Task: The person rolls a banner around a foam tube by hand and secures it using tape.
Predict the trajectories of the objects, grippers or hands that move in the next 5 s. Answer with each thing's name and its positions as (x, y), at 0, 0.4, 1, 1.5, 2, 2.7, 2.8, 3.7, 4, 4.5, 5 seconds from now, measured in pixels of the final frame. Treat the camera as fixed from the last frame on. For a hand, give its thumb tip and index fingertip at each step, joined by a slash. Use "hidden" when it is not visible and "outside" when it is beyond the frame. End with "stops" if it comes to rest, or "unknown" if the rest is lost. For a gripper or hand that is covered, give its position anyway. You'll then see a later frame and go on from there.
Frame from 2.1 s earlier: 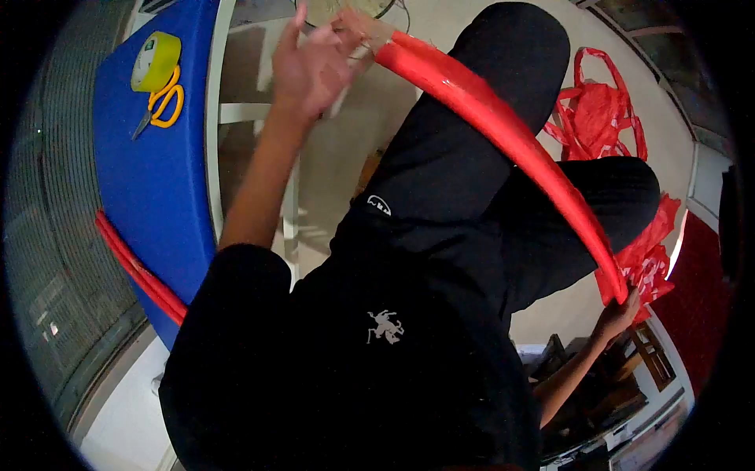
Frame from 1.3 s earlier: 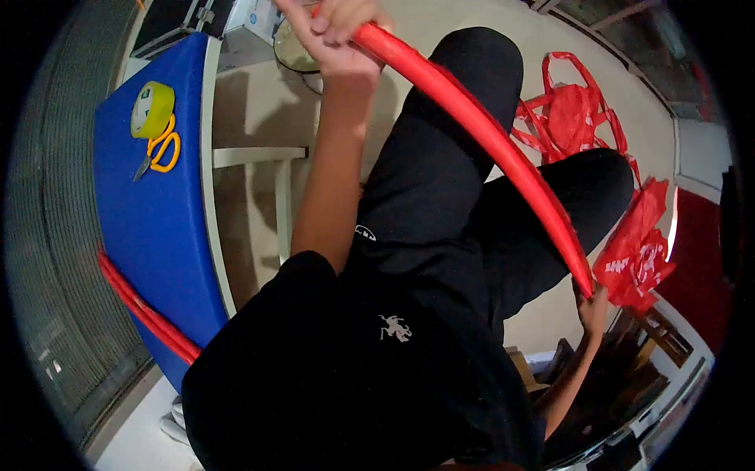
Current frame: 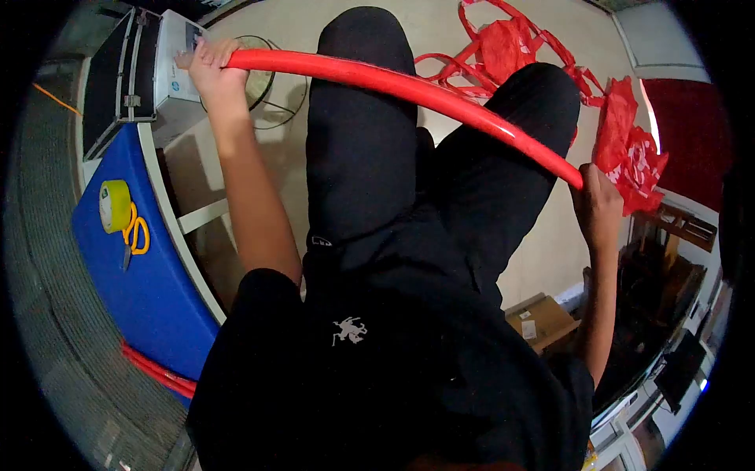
red banner-wrapped foam tube: (419, 91) (389, 101) (366, 86) (396, 112) (387, 112) (404, 93) (400, 104) (369, 104) (345, 113) (304, 111) (241, 181)
left hand: (196, 39)/(198, 59) (155, 60)/(168, 74) (108, 68)/(128, 96) (162, 68)/(173, 90) (198, 78)/(212, 84) (332, 91)/(332, 65) (390, 121)/(385, 81) (381, 74)/(383, 90) (321, 65)/(335, 115) (261, 77)/(279, 122) (213, 150)/(232, 183)
right hand: (576, 180)/(586, 176) (554, 199)/(568, 189) (575, 193)/(586, 180) (472, 152)/(489, 104) (427, 130)/(439, 110) (415, 138)/(421, 142) (404, 149)/(409, 163) (389, 168)/(407, 160) (381, 182)/(393, 169) (363, 201)/(368, 188) (312, 190)/(329, 178)

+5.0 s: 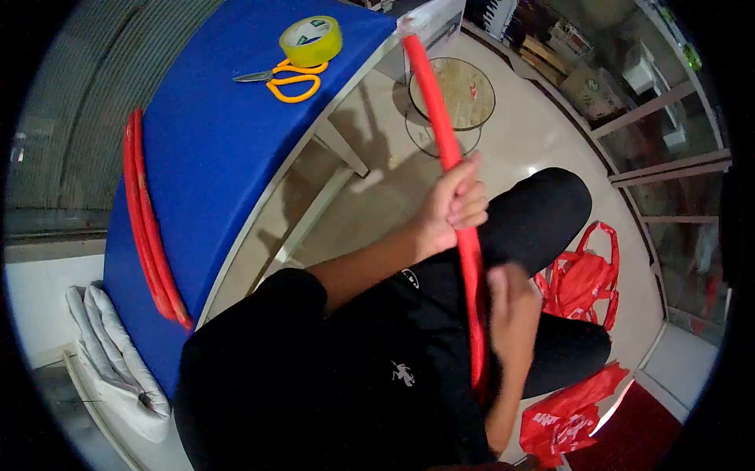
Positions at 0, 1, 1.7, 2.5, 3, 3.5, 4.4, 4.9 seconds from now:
red banner-wrapped foam tube: (460, 200) (294, 177) (543, 140) (688, 282) (679, 230) (667, 222) (608, 157) (509, 468)
yellowish tape roll: (310, 41) (301, 42) (665, 157) hidden hidden hidden (670, 181) (649, 363)
left hand: (471, 158)/(456, 193) (257, 116)/(283, 99) (596, 174)/(610, 143) (680, 371)/(697, 325) (702, 295)/(701, 257) (701, 281)/(689, 249) (661, 192)/(633, 160) (580, 457)/(606, 438)
right hand: (493, 268)/(500, 270) (326, 37)/(326, 11) unknown

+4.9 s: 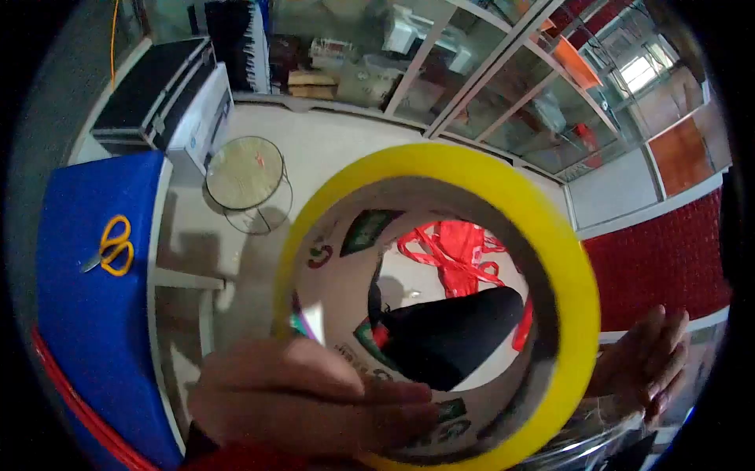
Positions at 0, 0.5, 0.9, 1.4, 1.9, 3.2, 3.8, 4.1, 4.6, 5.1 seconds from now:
red banner-wrapped foam tube: (254, 459) outside outside outside (266, 394) (188, 238) (153, 235) (152, 247) (135, 272) (271, 234)
yellowish tape roll: (436, 309) (470, 326) (489, 357) (481, 366) (423, 287) (116, 198) (97, 222) (88, 243) (94, 254) (94, 254)
strip of clear tape: (590, 445) (612, 439) (602, 454) (618, 452) (531, 399) (476, 353) (276, 304) (276, 309) (349, 314) (409, 314)
left hand: (393, 432)/(400, 411) (425, 470)/(438, 457) outside/(462, 462) (430, 461)/(452, 431) (445, 398)/(467, 357) (94, 205)/(101, 207) (76, 238)/(84, 236) (67, 256)/(75, 254) (33, 272)/(50, 278) (214, 185)/(249, 176)
right hand: (625, 399)/(624, 383) (628, 410)/(625, 397) (638, 413)/(633, 402) (638, 425)/(635, 411) (639, 413)/(638, 400) (508, 326)/(522, 292) (279, 270)/(287, 253) (339, 311)/(341, 279) (483, 376)/(457, 350) (423, 257)/(397, 268)

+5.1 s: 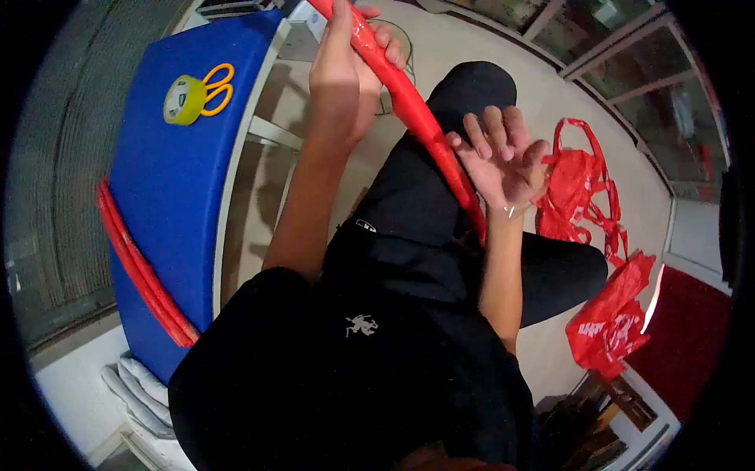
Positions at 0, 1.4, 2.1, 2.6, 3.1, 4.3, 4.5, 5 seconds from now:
red banner-wrapped foam tube: (389, 73) (427, 52) (423, 60) (427, 66) (437, 78) (411, 50) (416, 53) (405, 56)
strip of clear tape: (517, 207) (551, 210) (484, 124) (473, 122) (483, 112) (441, 57) (443, 63) (451, 78)
left hand: (334, 9)/(376, 13) outside outside outside outside/(417, 7) outside outside outside
right hand: (553, 144)/(520, 150) (528, 174)/(518, 149) (473, 80)/(464, 72) (457, 82)/(456, 72) (458, 76)/(444, 81) (475, 206)/(479, 209) (484, 195)/(497, 185) (483, 202)/(491, 212)

